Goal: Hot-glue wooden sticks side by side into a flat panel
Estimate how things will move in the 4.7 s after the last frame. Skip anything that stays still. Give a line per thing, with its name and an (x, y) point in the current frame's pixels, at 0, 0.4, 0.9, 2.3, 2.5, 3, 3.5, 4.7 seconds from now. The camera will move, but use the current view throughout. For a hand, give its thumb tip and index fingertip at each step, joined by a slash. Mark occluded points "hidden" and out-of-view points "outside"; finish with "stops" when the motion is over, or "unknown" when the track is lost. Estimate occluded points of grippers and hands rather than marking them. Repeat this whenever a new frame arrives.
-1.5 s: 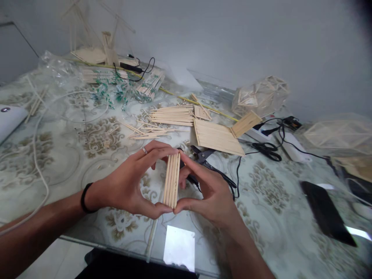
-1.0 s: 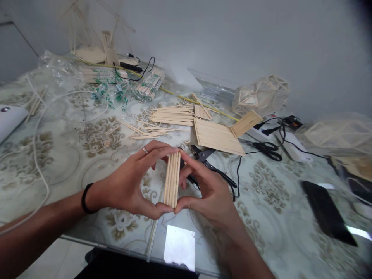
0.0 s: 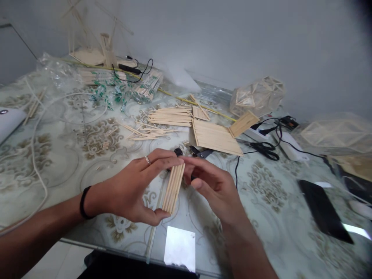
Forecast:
narrow panel of glued wooden sticks: (173, 188) (175, 190) (171, 187) (138, 203) stops
left hand: (167, 209)/(190, 163) (165, 206)/(192, 167) (162, 203)/(184, 164) (135, 221)/(142, 185) stops
right hand: (189, 185)/(181, 157) (189, 169)/(185, 172) (183, 165)/(176, 172) (141, 222)/(140, 186) (142, 221)/(141, 185) (140, 218)/(141, 187) (142, 215)/(142, 187) (142, 213)/(142, 189)

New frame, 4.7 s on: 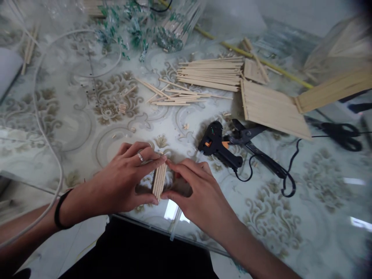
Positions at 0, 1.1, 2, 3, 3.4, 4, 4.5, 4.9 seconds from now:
narrow panel of glued wooden sticks: (159, 179) (156, 180) (156, 179) (188, 152) (198, 146) (210, 143) (212, 144) (213, 143)
black hot glue gun: (219, 148) (219, 148) (219, 148) (208, 144) (247, 143) (282, 161) (288, 184) (280, 184)
left hand: (155, 195)/(166, 163) (147, 190)/(162, 165) (149, 191)/(163, 162) (181, 172)/(190, 140) (190, 166)/(188, 134) (203, 176)/(202, 128) (203, 178)/(213, 123) (205, 175)/(235, 117)
right hand: (162, 189)/(163, 165) (174, 195)/(164, 191) outside (214, 154)/(208, 138) (233, 152)/(234, 148) (252, 159)/(238, 174) (260, 195)/(243, 188) (259, 197)/(243, 190)

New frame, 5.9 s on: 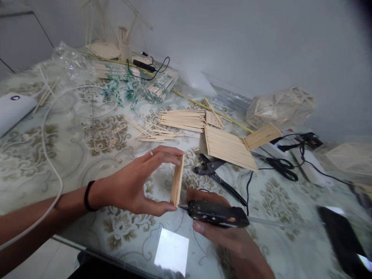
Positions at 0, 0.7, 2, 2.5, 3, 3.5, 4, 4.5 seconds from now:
narrow panel of glued wooden sticks: (177, 181) (178, 184) (180, 193) (181, 196) (182, 199) (183, 201) stops
black hot glue gun: (216, 214) (219, 209) (222, 204) (223, 204) (226, 203) (227, 202) stops
left hand: (175, 215)/(187, 170) (173, 214)/(187, 172) (173, 222)/(188, 180) (172, 224)/(189, 183) (172, 227)/(191, 187) (171, 227)/(191, 190) (171, 228)/(195, 188) (170, 228)/(195, 189)
right hand: (191, 224)/(196, 221) (193, 218)/(191, 194) (195, 208)/(194, 189) (196, 207)/(195, 189) (197, 205)/(196, 189) (200, 203)/(199, 189) (202, 203)/(202, 186) (202, 202)/(201, 187)

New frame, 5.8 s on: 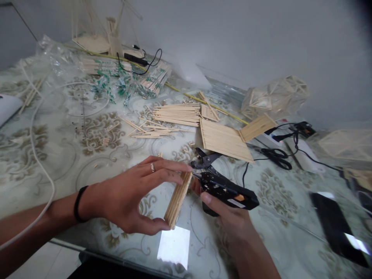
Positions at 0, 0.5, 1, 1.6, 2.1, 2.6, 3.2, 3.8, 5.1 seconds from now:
narrow panel of glued wooden sticks: (178, 201) (138, 115) (127, 113) (154, 148) (169, 174) (171, 178) (172, 182) (173, 185) (175, 189)
black hot glue gun: (227, 191) (212, 168) (180, 166) stops
short wooden stick: hidden hidden hidden hidden (189, 177) (184, 179) (182, 183) (181, 184) (181, 191)
left hand: (166, 222)/(192, 188) (149, 144)/(126, 113) (136, 135)/(108, 106) (156, 172)/(156, 130) (163, 191)/(182, 154) (167, 197)/(180, 158) (170, 204)/(183, 163) (169, 208)/(187, 166) (166, 211)/(193, 168)
right hand: (197, 190)/(196, 185) (205, 172)/(212, 168) (176, 148)/(172, 150) (167, 141)/(165, 139) (185, 186)/(190, 153) (177, 205)/(192, 154) (172, 212)/(189, 156) (170, 214)/(186, 156) (174, 222)/(187, 157)

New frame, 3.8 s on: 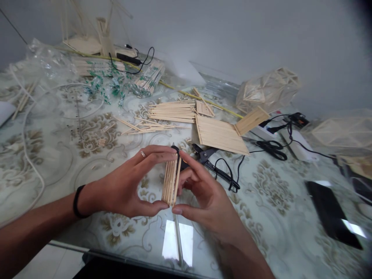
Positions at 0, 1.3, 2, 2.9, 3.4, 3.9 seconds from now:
narrow panel of glued wooden sticks: (170, 181) (171, 185) (168, 189) (146, 222) (146, 214) (146, 214)
short wooden stick: (177, 180) (177, 186) (173, 190) (150, 223) (150, 214) (150, 214)
left hand: (167, 204)/(181, 161) (164, 208)/(187, 163) (163, 212)/(186, 169) (141, 234)/(156, 205) (139, 231)/(153, 199) (142, 226)/(155, 196)
right hand: (168, 210)/(181, 152) (171, 217)/(182, 153) (168, 213)/(175, 160) (162, 237)/(162, 202) (153, 238)/(152, 193) (153, 233)/(150, 193)

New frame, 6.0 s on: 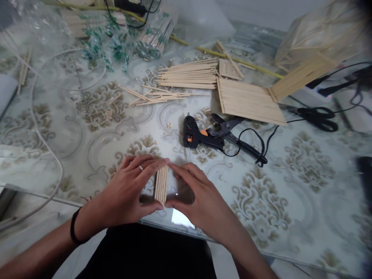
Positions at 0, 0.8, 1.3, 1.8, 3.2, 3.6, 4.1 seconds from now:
left hand: (158, 198)/(169, 161) (157, 200)/(165, 161) (155, 197)/(167, 159) (155, 197)/(168, 156) (159, 206)/(169, 165) (158, 204)/(169, 167) (157, 199)/(164, 165)
right hand: (168, 199)/(164, 165) (169, 201)/(166, 165) (166, 162)/(164, 165) (173, 146)/(172, 154) unknown

